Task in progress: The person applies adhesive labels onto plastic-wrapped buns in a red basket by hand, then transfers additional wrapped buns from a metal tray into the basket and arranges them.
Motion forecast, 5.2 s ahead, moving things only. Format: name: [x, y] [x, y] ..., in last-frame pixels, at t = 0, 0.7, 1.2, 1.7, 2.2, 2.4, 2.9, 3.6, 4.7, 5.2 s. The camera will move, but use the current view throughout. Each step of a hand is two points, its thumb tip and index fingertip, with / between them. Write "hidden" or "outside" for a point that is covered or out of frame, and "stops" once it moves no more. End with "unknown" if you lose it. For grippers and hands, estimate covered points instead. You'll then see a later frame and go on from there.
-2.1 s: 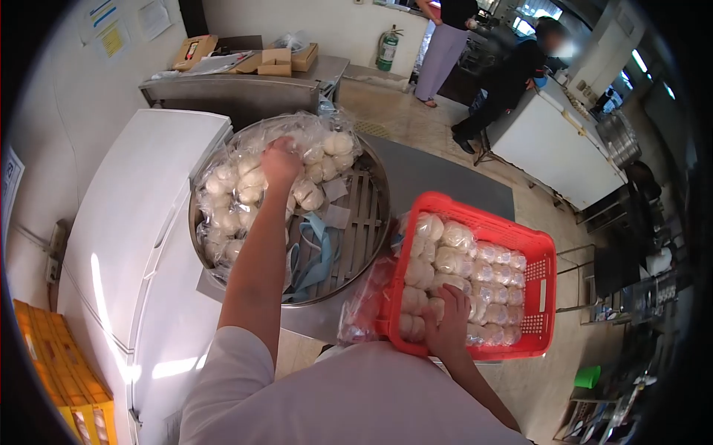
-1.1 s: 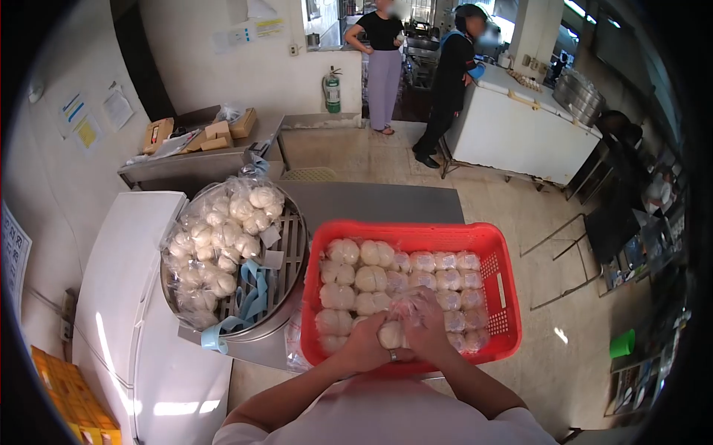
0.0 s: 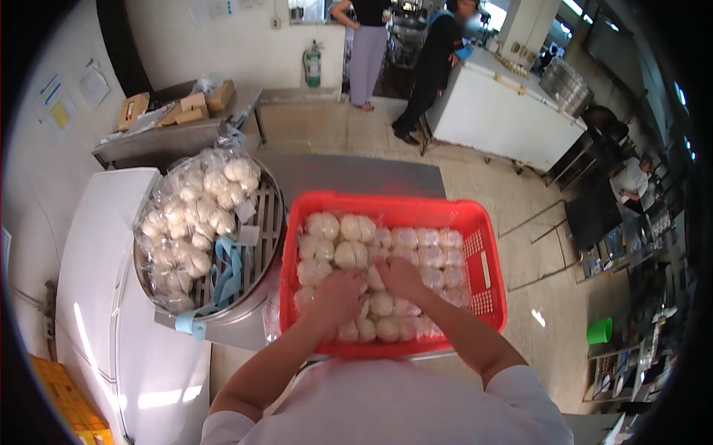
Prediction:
plastic-wrapped white bun: hidden hidden [196, 171] [202, 232] [368, 307] [411, 314] [427, 315] [464, 359] [408, 299] [428, 239]
left hand: [366, 299]/[365, 281] [247, 216]/[245, 208] [221, 181]/[214, 174] [252, 230]/[245, 227] [377, 305]/[366, 292] [403, 323]/[395, 274] [405, 334]/[406, 296] [417, 341]/[435, 321] [415, 292]/[428, 296] [401, 295]/[401, 269]
right hand: [374, 259]/[385, 267] [278, 290]/[283, 266] [268, 305]/[275, 281] [277, 291]/[291, 258] [374, 298]/[368, 290] [400, 287]/[389, 285] [396, 297]/[396, 277] [431, 319]/[430, 325] [397, 317]/[420, 283] [415, 229]/[420, 225]

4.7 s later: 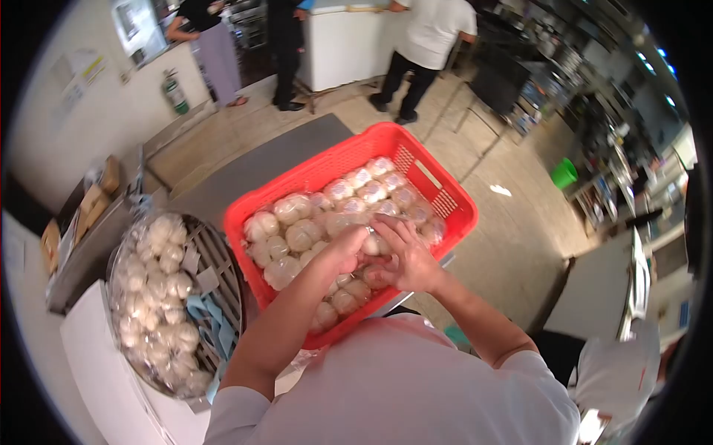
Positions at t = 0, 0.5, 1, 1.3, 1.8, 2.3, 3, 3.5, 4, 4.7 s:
plastic-wrapped white bun: [373, 240] [343, 185] [326, 189] [334, 193] [331, 210] [315, 223] [321, 218] stops
plastic-wrapped white bun: hidden hidden hidden hidden hidden hidden [136, 288] [185, 356] [215, 359] [347, 289]
left hand: [377, 231]/[391, 227] [367, 242]/[351, 220] [353, 237]/[340, 222] [314, 216]/[311, 204] [303, 222]/[299, 206] [290, 231]/[286, 211] [143, 286]/[139, 284] [182, 361]/[165, 352] [250, 382]/[229, 344] [333, 274]/[355, 292]
right hand: [376, 263]/[376, 221] [341, 177]/[344, 171] [320, 185]/[324, 175] [323, 185]/[329, 181] [315, 205]/[319, 206] [304, 216]/[309, 207] [301, 235]/[307, 199] [196, 341]/[192, 336] [200, 358]/[200, 353] [338, 309]/[337, 267]

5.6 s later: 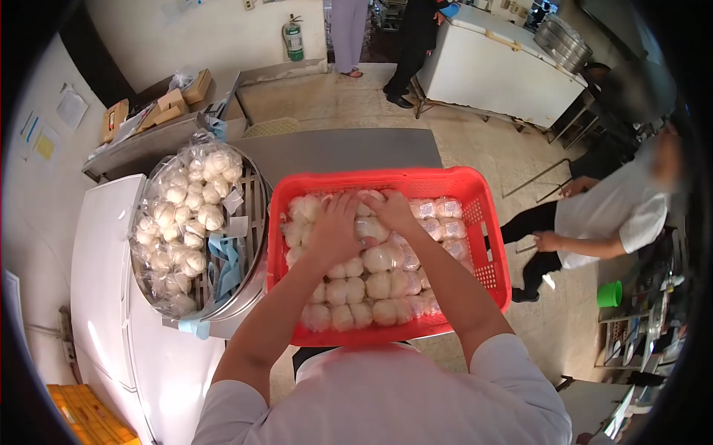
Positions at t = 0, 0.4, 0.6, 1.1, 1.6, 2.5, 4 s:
left hand: [372, 238]/[355, 198] [363, 239]/[345, 196] [363, 238]/[345, 198] [379, 284]/[383, 259] [382, 293]/[386, 262] [234, 306]/[233, 299] [339, 349]/[339, 300]
right hand: [362, 198]/[380, 195] [372, 198]/[392, 201] [374, 253]/[394, 247] [388, 290]/[402, 273] [389, 236]/[402, 226] [323, 275]/[341, 252] [342, 313]/[341, 309]

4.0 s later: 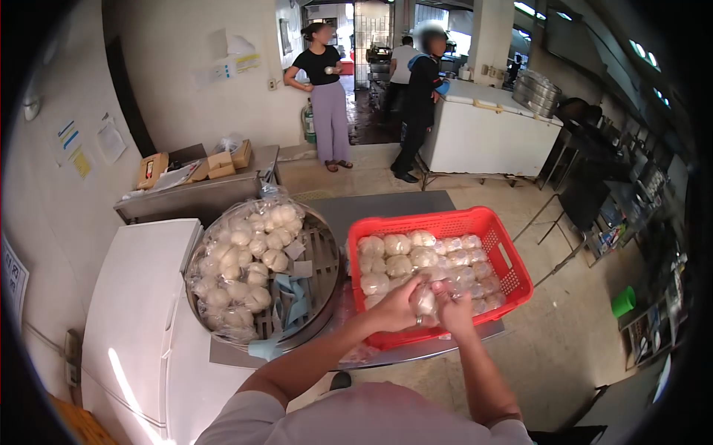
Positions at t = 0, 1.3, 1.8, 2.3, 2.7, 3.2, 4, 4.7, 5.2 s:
plastic-wrapped white bun: [427, 300] [432, 277] [432, 277] [432, 277] [432, 277] [432, 277] [432, 277] hidden hidden
plastic-wrapped white bun: hidden hidden hidden hidden hidden [214, 248] [379, 291] [458, 289] [482, 244]
left hand: [432, 316]/[427, 280] [420, 296]/[423, 292] [453, 316]/[456, 305] [439, 308]/[441, 298] [303, 287]/[301, 279] [216, 244]/[217, 238] [397, 312]/[380, 279] [475, 300]/[458, 275] [467, 260]/[464, 258]
right hand: [433, 285]/[429, 287] [471, 278]/[476, 275] [456, 304]/[463, 300] [442, 300]/[445, 284] [337, 311]/[335, 293] [335, 314]/[333, 296] [384, 258]/[377, 269] [455, 267]/[445, 267] [475, 250]/[479, 238]

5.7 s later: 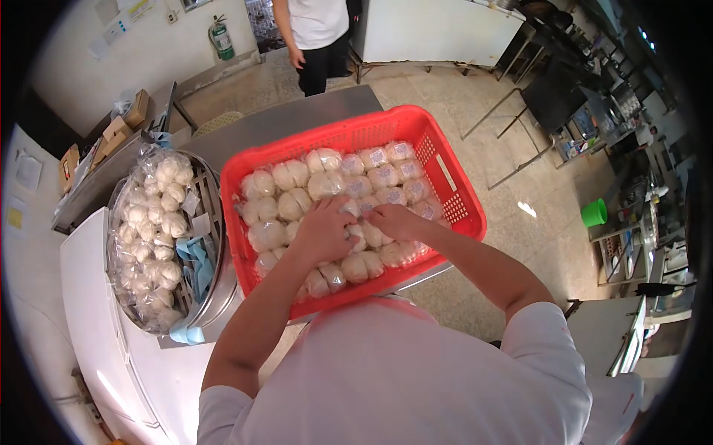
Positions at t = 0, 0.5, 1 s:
plastic-wrapped white bun: [353, 236] [364, 232] [369, 243]
left hand: [355, 240]/[353, 224] [351, 240]/[353, 217] [367, 255]/[380, 226]
right hand: [362, 217]/[372, 220] [366, 215]/[384, 209] [380, 246]/[387, 244]

